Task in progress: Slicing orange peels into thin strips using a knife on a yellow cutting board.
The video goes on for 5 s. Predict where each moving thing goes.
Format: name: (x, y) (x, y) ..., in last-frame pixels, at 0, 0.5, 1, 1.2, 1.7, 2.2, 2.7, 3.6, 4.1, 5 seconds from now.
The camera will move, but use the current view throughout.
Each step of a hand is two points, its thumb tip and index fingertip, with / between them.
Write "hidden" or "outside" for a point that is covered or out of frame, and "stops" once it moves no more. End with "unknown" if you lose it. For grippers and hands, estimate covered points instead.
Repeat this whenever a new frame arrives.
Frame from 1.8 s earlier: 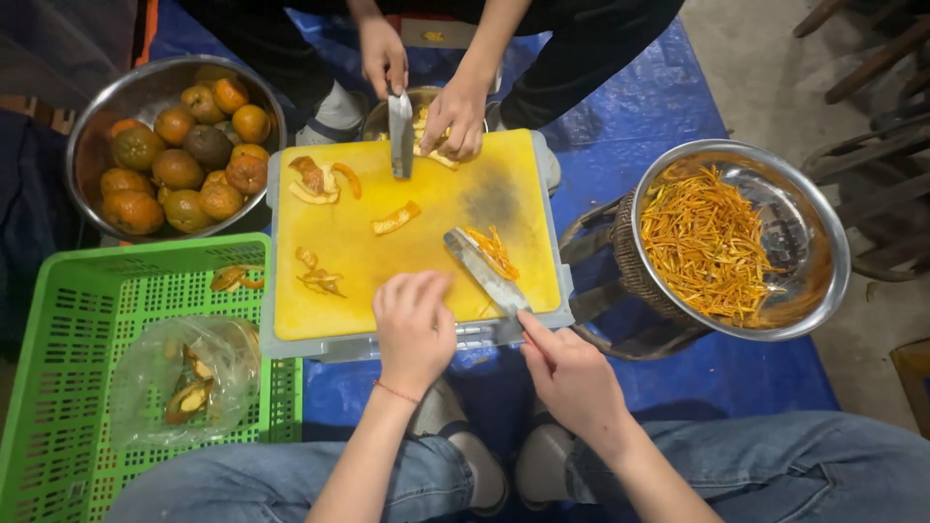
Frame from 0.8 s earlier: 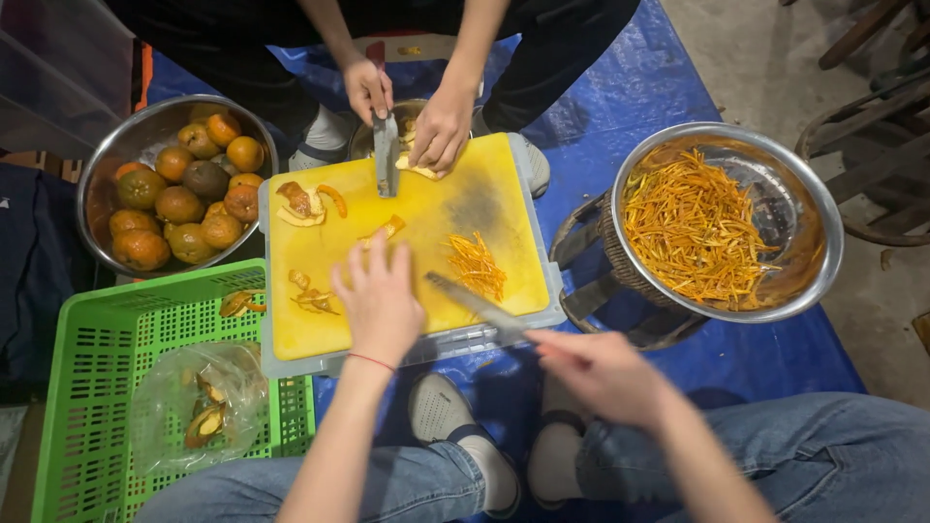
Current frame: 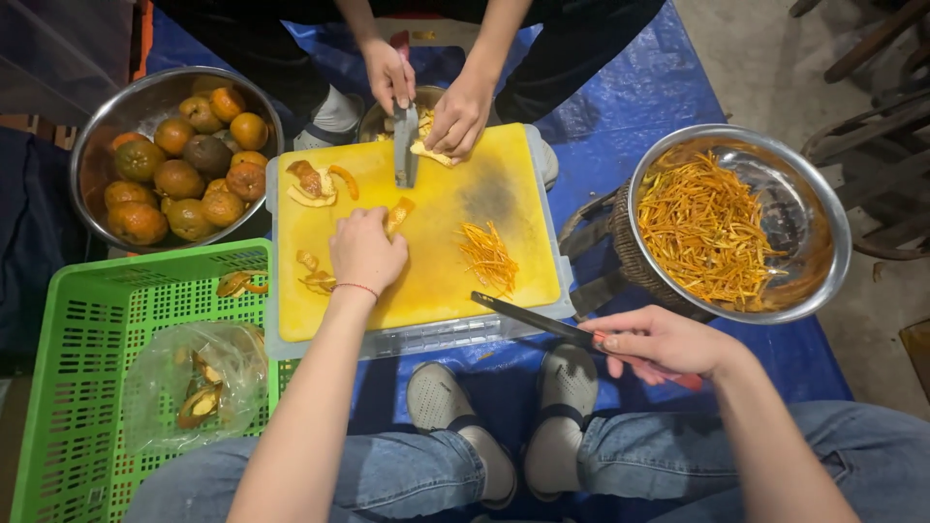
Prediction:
kitchen knife with red handle: (570, 333) (552, 326) (524, 329) (511, 328) (493, 320) (478, 306) (489, 310) (481, 312) (492, 305) (476, 303)
orange peel piece: (397, 216) (394, 219) (422, 284) (424, 286) (432, 292) (440, 298) (443, 298) stops
left hand: (396, 238)/(386, 215) (392, 243)/(389, 240) (420, 296)/(420, 303) (418, 294)/(421, 278) (454, 290)/(457, 287) stops
right hand: (608, 342)/(580, 326) (588, 341)/(564, 321) (551, 348)/(530, 327) (537, 359)/(519, 328) (524, 363)/(505, 329) (506, 340)/(483, 310) (521, 351)/(504, 320) (505, 355)/(490, 324) (518, 340)/(506, 313) (502, 335)/(488, 312)

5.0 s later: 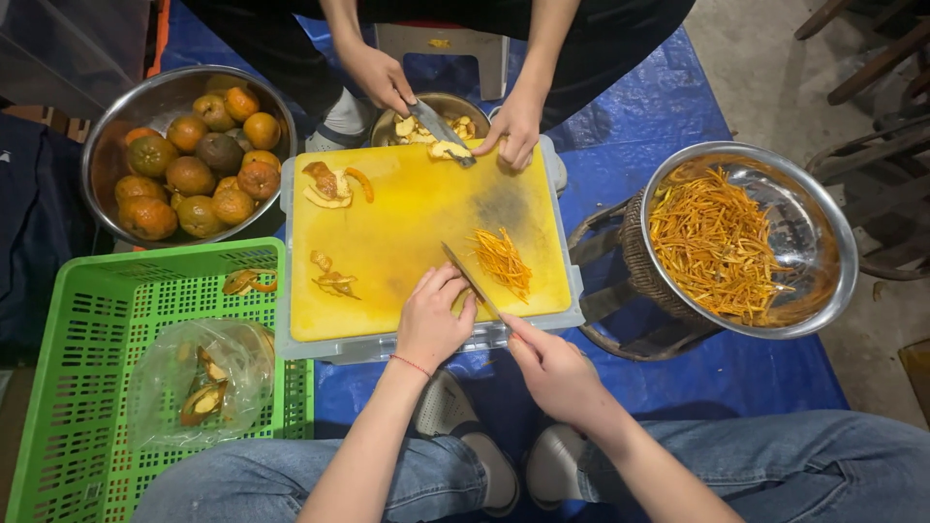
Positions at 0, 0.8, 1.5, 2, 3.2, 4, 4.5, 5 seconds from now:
kitchen knife with red handle: (491, 308) (497, 321) (490, 304) (522, 313) (501, 316) (541, 316) (537, 359) (538, 332)
right hand: (517, 340)/(501, 317) (528, 372)/(514, 338) (512, 341)/(497, 313) (544, 334)/(525, 309) (526, 358)/(515, 326) (558, 350)/(543, 318) (563, 404)/(543, 370) (563, 373)/(549, 340)

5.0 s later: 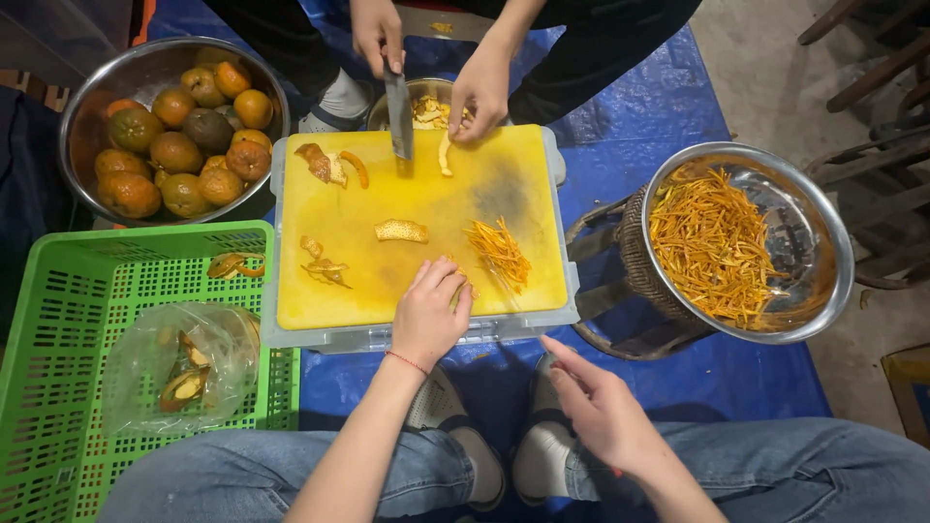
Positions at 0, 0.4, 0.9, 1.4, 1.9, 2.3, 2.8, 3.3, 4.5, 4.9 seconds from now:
kitchen knife with red handle: (533, 328) (498, 323) (483, 297) (497, 310) (493, 319) (483, 306) (508, 313) (495, 322) stops
right hand: (557, 371)/(544, 337) (525, 371)/(510, 337) (499, 330)/(487, 301) (519, 344)/(507, 320) (519, 370)/(505, 337) (507, 343)/(496, 319) (530, 349)/(513, 320) (520, 365)/(505, 331) stops

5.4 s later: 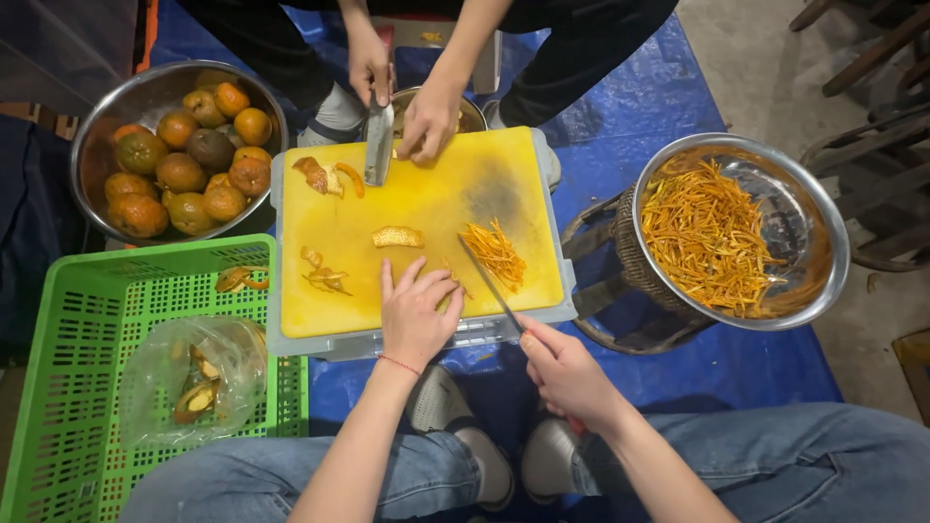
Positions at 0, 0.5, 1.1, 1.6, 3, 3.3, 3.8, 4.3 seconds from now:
kitchen knife with red handle: (509, 311) (492, 321) (493, 320) (502, 321) (502, 320) (507, 314) (495, 320) (485, 314)
orange peel piece: (397, 237) (397, 237) (397, 237) (397, 237) (401, 236) (426, 254) (440, 273) (446, 272)
left hand: (461, 289)/(459, 288) (458, 293)/(461, 288) (457, 293)/(461, 289) (458, 295)/(462, 286) (383, 242)/(385, 219) (409, 258)/(424, 243) (442, 293)/(448, 277) (452, 289)/(454, 282)
right hand: (526, 336)/(509, 309) (516, 349)/(501, 324) (519, 352)/(503, 325) (525, 337)/(504, 320) (526, 347)/(506, 320) (529, 347)/(516, 318) (522, 365)/(510, 334) (511, 362)/(501, 330)

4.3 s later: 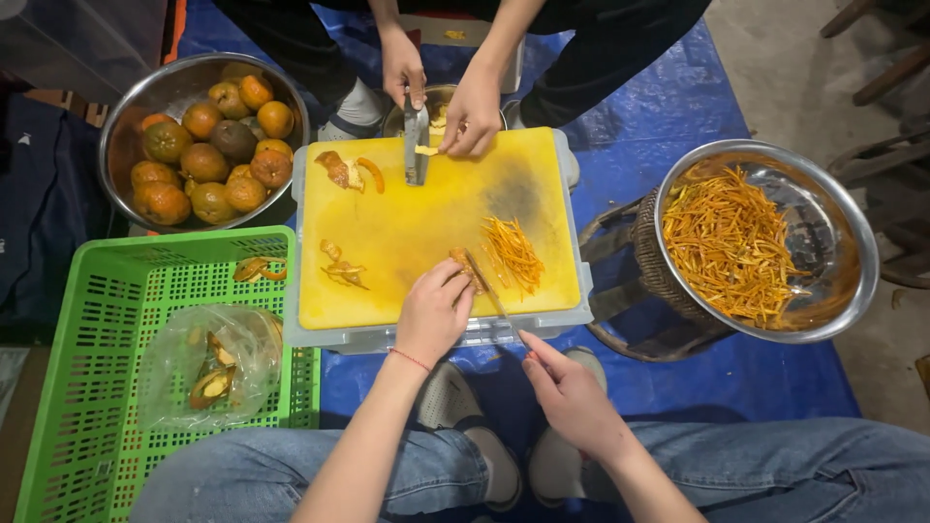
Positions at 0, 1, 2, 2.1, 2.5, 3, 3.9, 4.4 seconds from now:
kitchen knife with red handle: (504, 314) (522, 315) (522, 318) (522, 317) (519, 319) (512, 319) (523, 306) (506, 314)
orange peel piece: (466, 270) hidden (465, 294) (472, 287) (481, 282) (471, 289) (478, 278) (473, 289)
left hand: (471, 287)/(474, 280) (468, 285)/(495, 268) (449, 301)/(465, 283) (451, 291)/(468, 264) (480, 289)/(482, 287) stops
right hand: (529, 363)/(520, 331) (539, 367)/(536, 330) (547, 365)/(534, 335) (548, 366)/(533, 337) (545, 368)/(532, 336) (537, 371)/(523, 339) (547, 342)/(528, 321) (530, 360)/(518, 329)

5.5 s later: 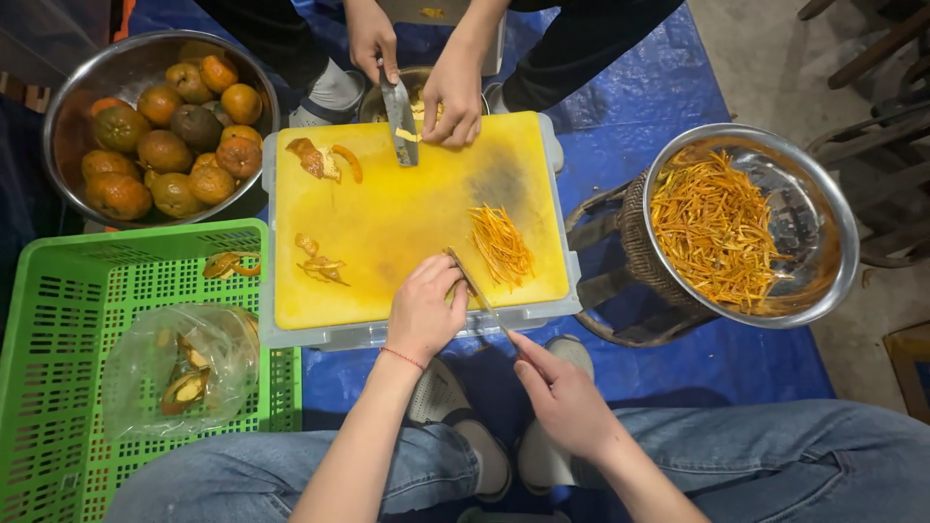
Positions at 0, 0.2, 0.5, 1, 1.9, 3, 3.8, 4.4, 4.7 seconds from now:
right hand: (521, 365)/(507, 332) (509, 362)/(500, 329) (516, 352)/(504, 322) (514, 361)/(507, 329) (515, 359)/(509, 328) (519, 366)/(508, 332) (513, 361)/(503, 329) (520, 364)/(506, 335) (498, 342)/(491, 312)

